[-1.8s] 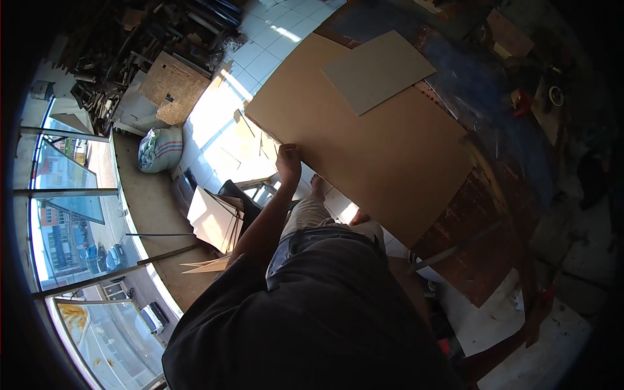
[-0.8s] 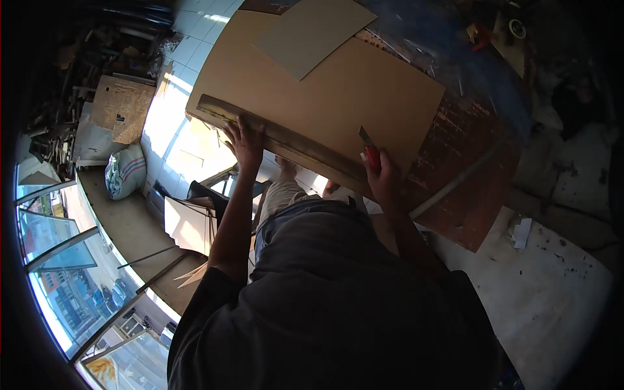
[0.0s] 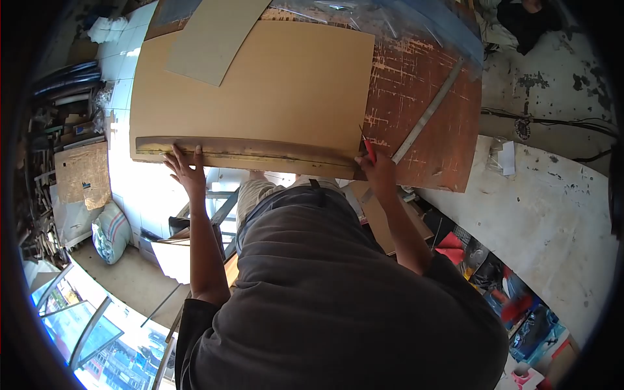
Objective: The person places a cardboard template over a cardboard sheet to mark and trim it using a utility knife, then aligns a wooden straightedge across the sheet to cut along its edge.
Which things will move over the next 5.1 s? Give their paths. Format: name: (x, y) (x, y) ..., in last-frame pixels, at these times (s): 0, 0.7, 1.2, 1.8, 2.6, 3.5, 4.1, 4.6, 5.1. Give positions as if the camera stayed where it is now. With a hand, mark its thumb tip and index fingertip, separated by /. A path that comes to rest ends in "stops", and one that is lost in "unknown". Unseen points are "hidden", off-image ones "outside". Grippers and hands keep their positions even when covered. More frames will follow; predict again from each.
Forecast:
long wooden straightedge: (252, 153) (235, 151) (231, 152) (234, 147) (232, 149) (238, 151) (214, 150) (205, 147) (207, 146)
red utility knife: (369, 148) (368, 148) (365, 144) (371, 139) (368, 143) (368, 143) (196, 129) (174, 134) (179, 137)
right hand: (358, 159)/(367, 159) (355, 158)/(364, 157) (350, 158)/(361, 154) (360, 158)/(368, 142) (354, 159)/(363, 144) (355, 151)/(366, 146) (196, 135)/(206, 128) (171, 142)/(184, 131) (177, 143)/(191, 133)

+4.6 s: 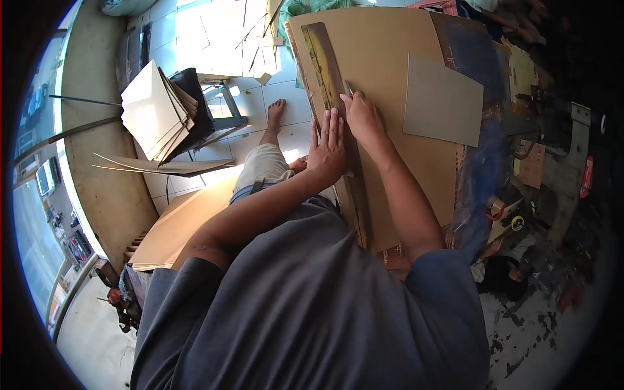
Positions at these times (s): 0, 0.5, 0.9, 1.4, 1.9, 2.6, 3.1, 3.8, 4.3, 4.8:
long wooden straightedge: (344, 135) (344, 136) (345, 135) (345, 134) (345, 135) (348, 141) (347, 139) (347, 142) (346, 140) (349, 152)
red utility knife: (350, 93) (348, 100) (358, 140) (371, 199) (378, 244) (361, 124) (356, 120) (364, 158) (373, 214) (387, 268)
right hand: (344, 94)/(353, 103) (343, 102)/(353, 112) (353, 142)/(363, 149) (364, 201)/(374, 205) (373, 246)/(380, 246) (359, 130)/(367, 135) (355, 127)/(363, 131) (363, 166)/(369, 168) (374, 224)/(380, 224) (387, 271)/(390, 271)

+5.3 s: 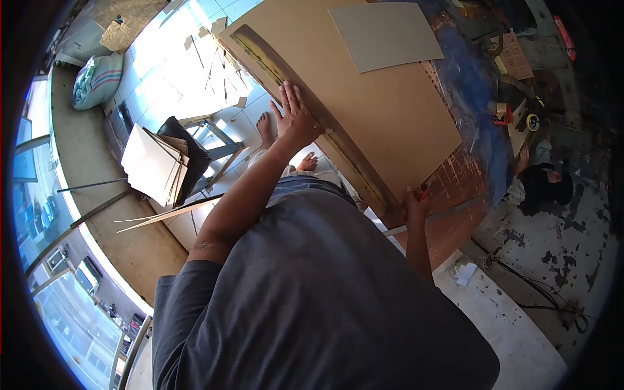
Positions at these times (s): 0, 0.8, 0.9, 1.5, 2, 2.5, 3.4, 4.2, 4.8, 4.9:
long wooden straightedge: (321, 120) (321, 118) (321, 118) (321, 118) (328, 126) (328, 125) (305, 105) (306, 105) (311, 113) (311, 114)
red utility knife: (423, 193) (426, 189) (425, 189) (424, 189) (429, 199) (415, 212) (409, 204) stops
right hand: (411, 186)/(413, 190) (417, 187)/(417, 186) (414, 186)/(415, 186) (415, 187)/(413, 188) (420, 195)/(422, 193) (407, 210)/(412, 208) (396, 198)/(404, 199) (396, 198)/(398, 203) stops

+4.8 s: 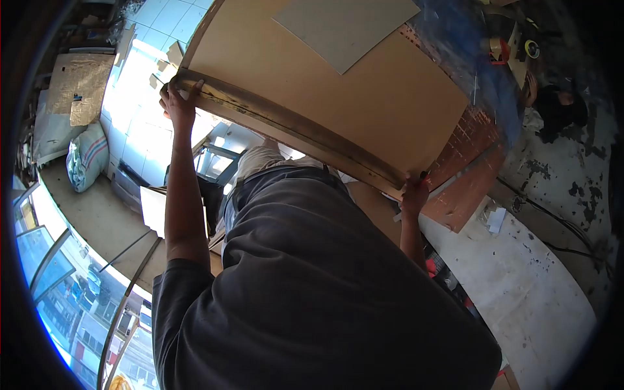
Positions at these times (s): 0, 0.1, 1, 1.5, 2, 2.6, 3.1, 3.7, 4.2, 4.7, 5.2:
long wooden straightedge: (293, 130) (294, 130) (284, 123) (285, 120) (288, 125) (266, 118) (253, 110) (251, 110) (256, 112) stops
red utility knife: (423, 177) (423, 178) (422, 176) (423, 175) (422, 177) (349, 92) (191, 70) (195, 73) (254, 93) (322, 129) (194, 67)
left hand: (202, 84)/(177, 76) (201, 84)/(176, 77) (203, 83)/(176, 78) (203, 83)/(177, 77) (262, 115)/(210, 93) (262, 118)/(209, 92) (260, 113)/(210, 94) (258, 114)/(214, 94) (258, 112)/(212, 94) (262, 117)/(211, 95) (262, 117)/(211, 95)
right hand: (408, 174)/(409, 180) (409, 175)/(409, 182) (409, 173)/(408, 180) (414, 175)/(411, 174) (408, 174)/(409, 177) (341, 97)/(344, 92) (185, 76)/(204, 69) (190, 79)/(210, 73) (250, 101)/(268, 95) (318, 133)/(336, 128) (200, 71)/(210, 66)

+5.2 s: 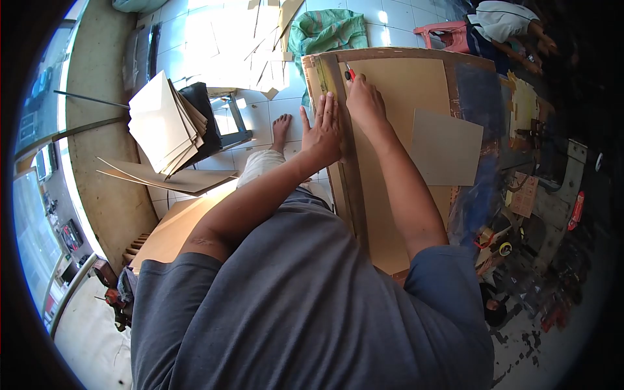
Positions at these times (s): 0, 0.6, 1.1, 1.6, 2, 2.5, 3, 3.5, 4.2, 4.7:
red utility knife: (351, 73) (348, 89) (366, 181) (348, 70) (346, 74) (356, 130) (371, 221) (373, 111) (346, 76) (345, 75)
right hand: (353, 83)/(358, 87) (352, 100)/(355, 101) (368, 189)/(375, 191) (351, 81)/(357, 81) (348, 88)/(352, 92) (361, 142)/(363, 141) (377, 228)/(381, 227) (369, 123)/(373, 126) (347, 84)/(353, 89) (347, 89)/(354, 87)

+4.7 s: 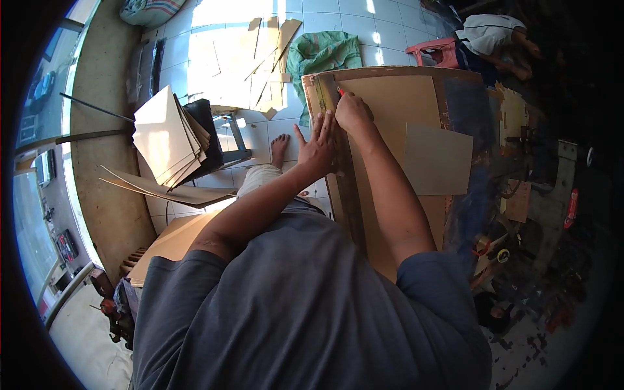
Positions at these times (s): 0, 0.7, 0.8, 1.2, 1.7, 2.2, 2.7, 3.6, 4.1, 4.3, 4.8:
long wooden straightedge: (344, 174) (345, 176) (345, 177) (344, 178) (344, 197) (344, 206) (346, 211) (381, 195) (403, 193) (403, 199) (396, 186)
red utility knife: (341, 93) (344, 103) (345, 106) (354, 150) (374, 254) (367, 263) (373, 260) (398, 256) (412, 252) (418, 259) (418, 254)
large brown cardboard sheet: (392, 170) (392, 170) (392, 170) (392, 170) (392, 170) (390, 191) (405, 211) stops
right hand: (343, 105)/(349, 104) (346, 116)/(349, 115) (347, 121)/(349, 119) (358, 164)/(359, 161) (377, 264)/(378, 262) (356, 269)/(372, 266) (358, 270)/(376, 267) (392, 256)/(394, 258) (408, 251)/(406, 257) (414, 257)/(416, 261) (413, 254)/(415, 255)

